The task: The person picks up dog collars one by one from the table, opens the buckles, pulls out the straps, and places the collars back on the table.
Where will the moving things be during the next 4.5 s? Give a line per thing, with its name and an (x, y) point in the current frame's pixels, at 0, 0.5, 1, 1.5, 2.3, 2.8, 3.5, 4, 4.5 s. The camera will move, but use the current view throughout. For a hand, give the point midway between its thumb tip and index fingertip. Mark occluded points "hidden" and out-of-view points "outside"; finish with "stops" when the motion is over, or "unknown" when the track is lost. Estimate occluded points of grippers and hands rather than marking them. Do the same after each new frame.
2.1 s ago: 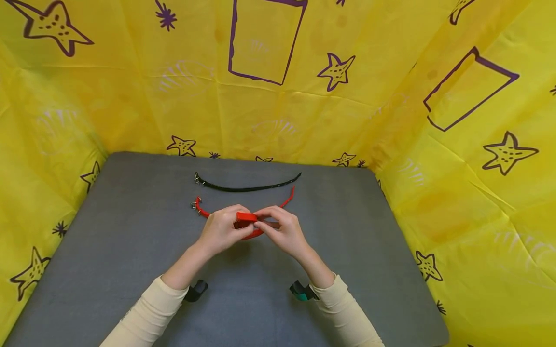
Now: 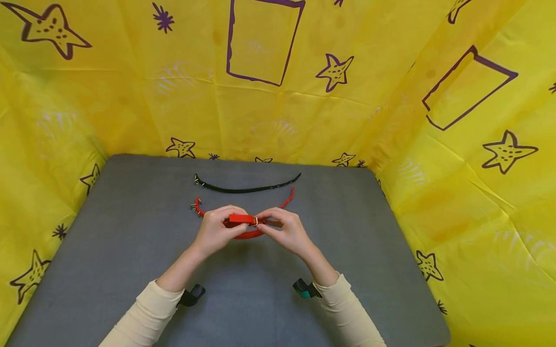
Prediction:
red dog collar: (246, 235) (245, 241) (245, 243) (244, 244) (245, 244) (246, 245) (247, 249) stops
left hand: (243, 223) (241, 223) (239, 221) (236, 219) (238, 220) (234, 218) (235, 218) (236, 223) (228, 219)
right hand: (253, 226) (254, 227) (254, 227) (256, 226) (254, 227) (259, 225) (260, 224) (261, 225) (269, 221)

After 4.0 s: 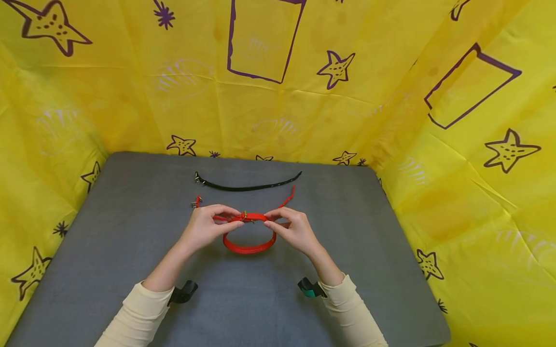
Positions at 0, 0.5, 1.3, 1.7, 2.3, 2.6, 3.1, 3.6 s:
left hand: (237, 221) (229, 217) (200, 216) (191, 220) (184, 228) (185, 233) (185, 237) (184, 240)
right hand: (262, 223) (270, 220) (285, 219) (291, 223) (294, 228) (295, 230) (293, 234) (292, 236)

